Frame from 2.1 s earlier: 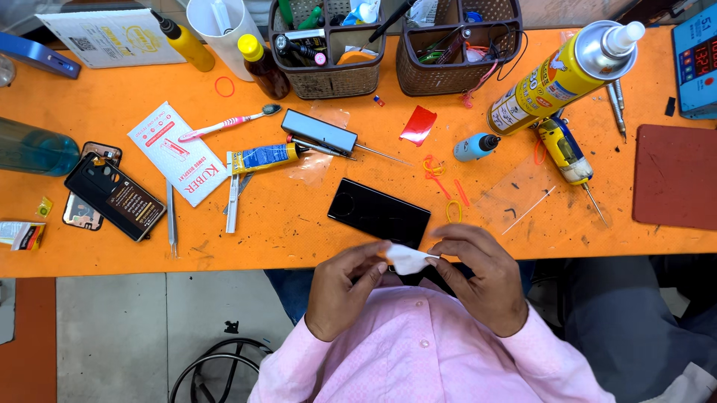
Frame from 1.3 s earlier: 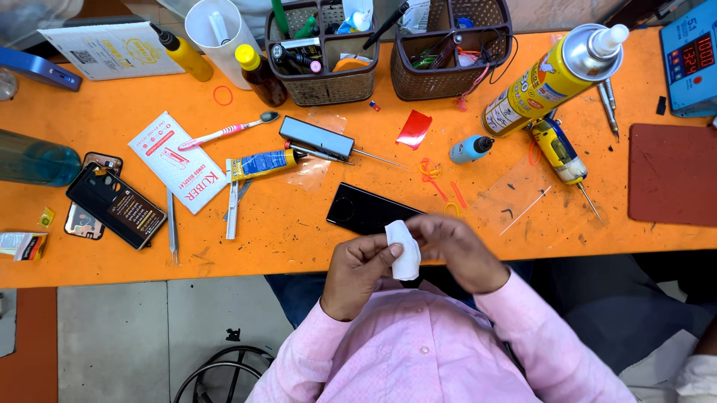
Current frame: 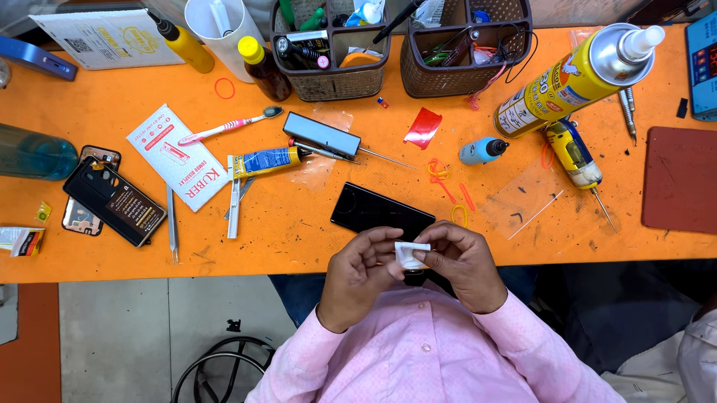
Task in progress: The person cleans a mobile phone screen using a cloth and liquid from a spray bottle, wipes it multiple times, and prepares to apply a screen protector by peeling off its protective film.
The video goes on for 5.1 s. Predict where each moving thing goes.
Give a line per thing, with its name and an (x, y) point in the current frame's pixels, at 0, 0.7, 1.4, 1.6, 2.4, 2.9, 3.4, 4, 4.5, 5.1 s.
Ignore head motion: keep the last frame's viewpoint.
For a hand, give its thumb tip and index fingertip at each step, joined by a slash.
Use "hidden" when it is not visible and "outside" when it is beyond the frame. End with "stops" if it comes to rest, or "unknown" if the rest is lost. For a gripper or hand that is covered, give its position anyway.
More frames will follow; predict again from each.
small white cleaning cloth: (411, 254) (409, 258) (396, 249) (394, 262) (399, 245) (411, 260) (468, 158) hidden hidden hidden
left hand: (402, 267)/(398, 233) (398, 268)/(391, 238) (398, 259)/(392, 244) (398, 264)/(384, 247) (402, 266)/(402, 242) (404, 273)/(408, 258) (448, 172)/(457, 148) (622, 29)/(642, 18) (640, 28)/(633, 24) (624, 32)/(625, 26)
right hand: (421, 258)/(420, 245) (420, 264)/(418, 249) (411, 272)/(403, 246) (415, 280)/(400, 253) (410, 261)/(437, 216) (414, 261)/(436, 220) (395, 273)/(425, 222) (410, 252)/(438, 210) (418, 248)/(441, 209) (603, 343)/(627, 346)

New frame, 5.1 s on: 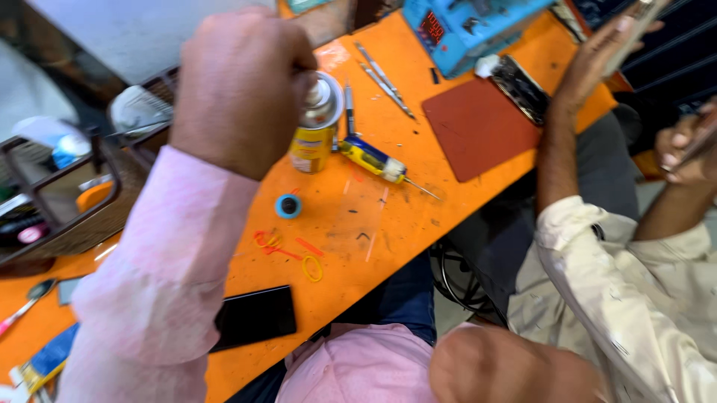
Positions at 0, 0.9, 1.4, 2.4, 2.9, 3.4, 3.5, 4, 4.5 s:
small white cleaning cloth: hidden hidden hidden (221, 334) (218, 329) (289, 311) (247, 301) (261, 315) (283, 291)
right hand: (450, 368)/(466, 361) (528, 333)/(533, 329) outside (300, 335)/(283, 277) (307, 324)/(289, 275) stops

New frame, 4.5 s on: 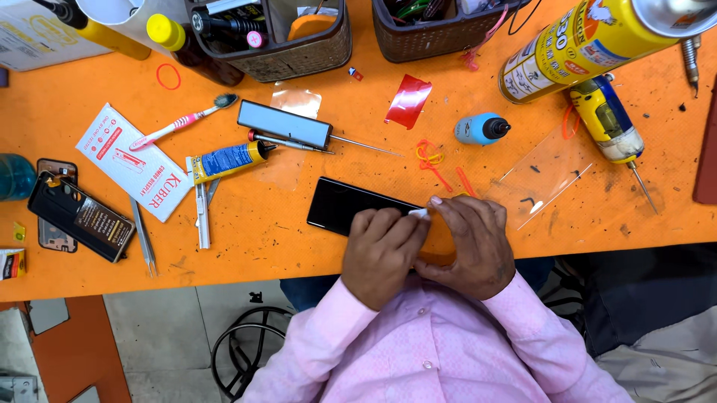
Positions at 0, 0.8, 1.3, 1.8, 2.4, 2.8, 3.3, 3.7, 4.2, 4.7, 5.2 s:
small white cleaning cloth: (419, 214) (322, 203) (397, 251) (339, 240) (331, 229) (328, 222) (344, 213) (418, 231) (351, 186) (422, 226) (399, 263)
left hand: (413, 242)/(420, 214) (321, 224)/(325, 206) (399, 277)/(403, 257) (336, 249)/(331, 239) (336, 240)/(329, 226) (332, 231)/(329, 222) (347, 232)/(354, 219) (415, 253)/(422, 229) (356, 202)/(359, 183) (415, 255)/(425, 229) (396, 268)/(401, 254)
right hand: (417, 258)/(438, 201) (420, 257)/(441, 199) (431, 265)/(440, 198) (437, 258)/(445, 198) (436, 257)/(446, 200) (437, 257)/(446, 200) (438, 255)/(447, 200) (440, 254)/(448, 199) (447, 252)/(456, 202) (461, 249)/(466, 209) (428, 270)/(442, 244)

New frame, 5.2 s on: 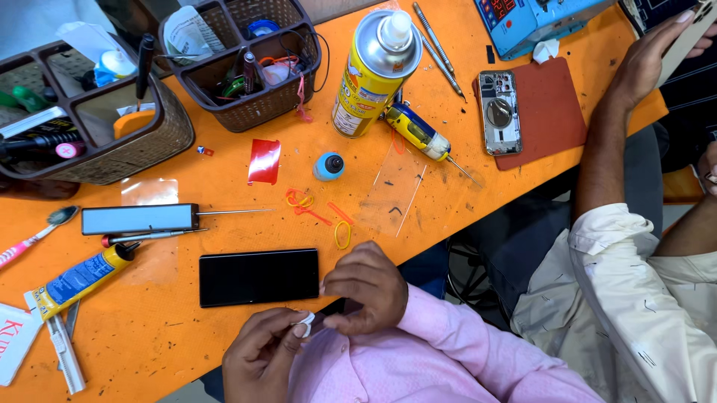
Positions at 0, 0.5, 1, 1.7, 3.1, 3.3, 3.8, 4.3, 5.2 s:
small white cleaning cloth: (305, 324) (298, 328) (200, 266) (252, 313) (261, 302) (207, 291) (228, 281) (303, 264) (306, 318)
left hand: (303, 329)/(303, 314) (290, 335)/(289, 321) (202, 284)/(204, 267) (262, 330)/(255, 309) (264, 315)/(256, 306) (221, 298)/(212, 290) (244, 289)/(238, 288) (312, 286)/(304, 262) (305, 341)/(310, 323)
right hand: (326, 318)/(328, 289) (323, 329)/(324, 293) (323, 310)/(321, 253) (340, 286)/(323, 257) (346, 280)/(330, 255) (346, 280)/(330, 255) (337, 289)/(325, 256) (325, 306)/(320, 252) (336, 301)/(329, 251)

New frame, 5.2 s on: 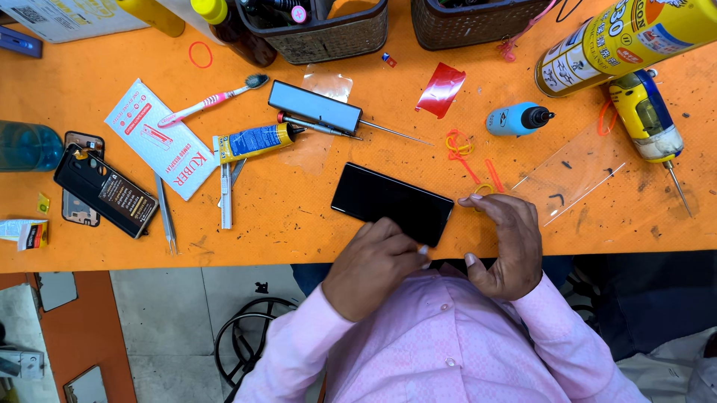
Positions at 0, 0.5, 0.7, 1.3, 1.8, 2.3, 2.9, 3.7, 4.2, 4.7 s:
small white cleaning cloth: (423, 252) (351, 190) (391, 214) (331, 200) (422, 243) (340, 197) (400, 221) (376, 191) (444, 219) (373, 173)
left hand: (414, 271)/(425, 258) (352, 201)/(350, 190) (398, 234)/(396, 222) (331, 209)/(328, 197) (431, 257)/(427, 249) (347, 206)/(342, 197) (396, 231)/(391, 224) (383, 205)/(377, 201) (445, 234)/(445, 221) (383, 184)/(381, 178)

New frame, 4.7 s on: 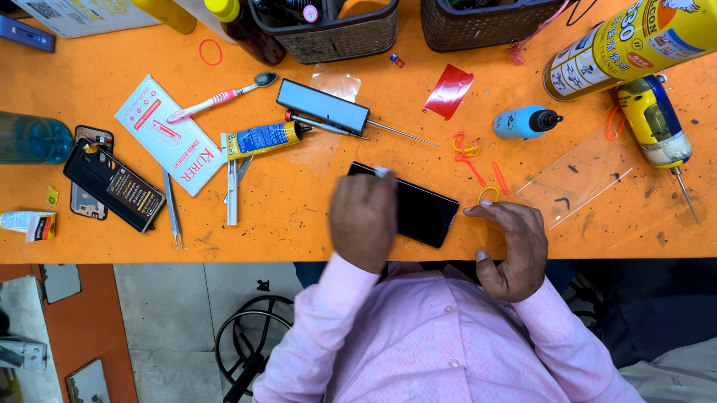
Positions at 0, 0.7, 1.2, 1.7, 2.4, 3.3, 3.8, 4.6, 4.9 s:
small white cleaning cloth: (383, 172) (434, 252) (414, 263) (404, 254) (356, 182) (415, 244) (353, 193) (335, 215) (346, 196)
left hand: (393, 183)/(391, 177) (431, 270)/(438, 260) (410, 270)/(410, 256) (397, 260)/(390, 233) (344, 198)/(355, 183) (414, 256)/(416, 244) (348, 205)/(351, 193) (327, 225)/(332, 212) (340, 203)/(344, 188)
right hand: (477, 246)/(487, 204) (483, 245)/(495, 205) (451, 268)/(456, 260) (447, 274)/(442, 256) (470, 239)/(471, 209) (477, 240)/(472, 209) stops

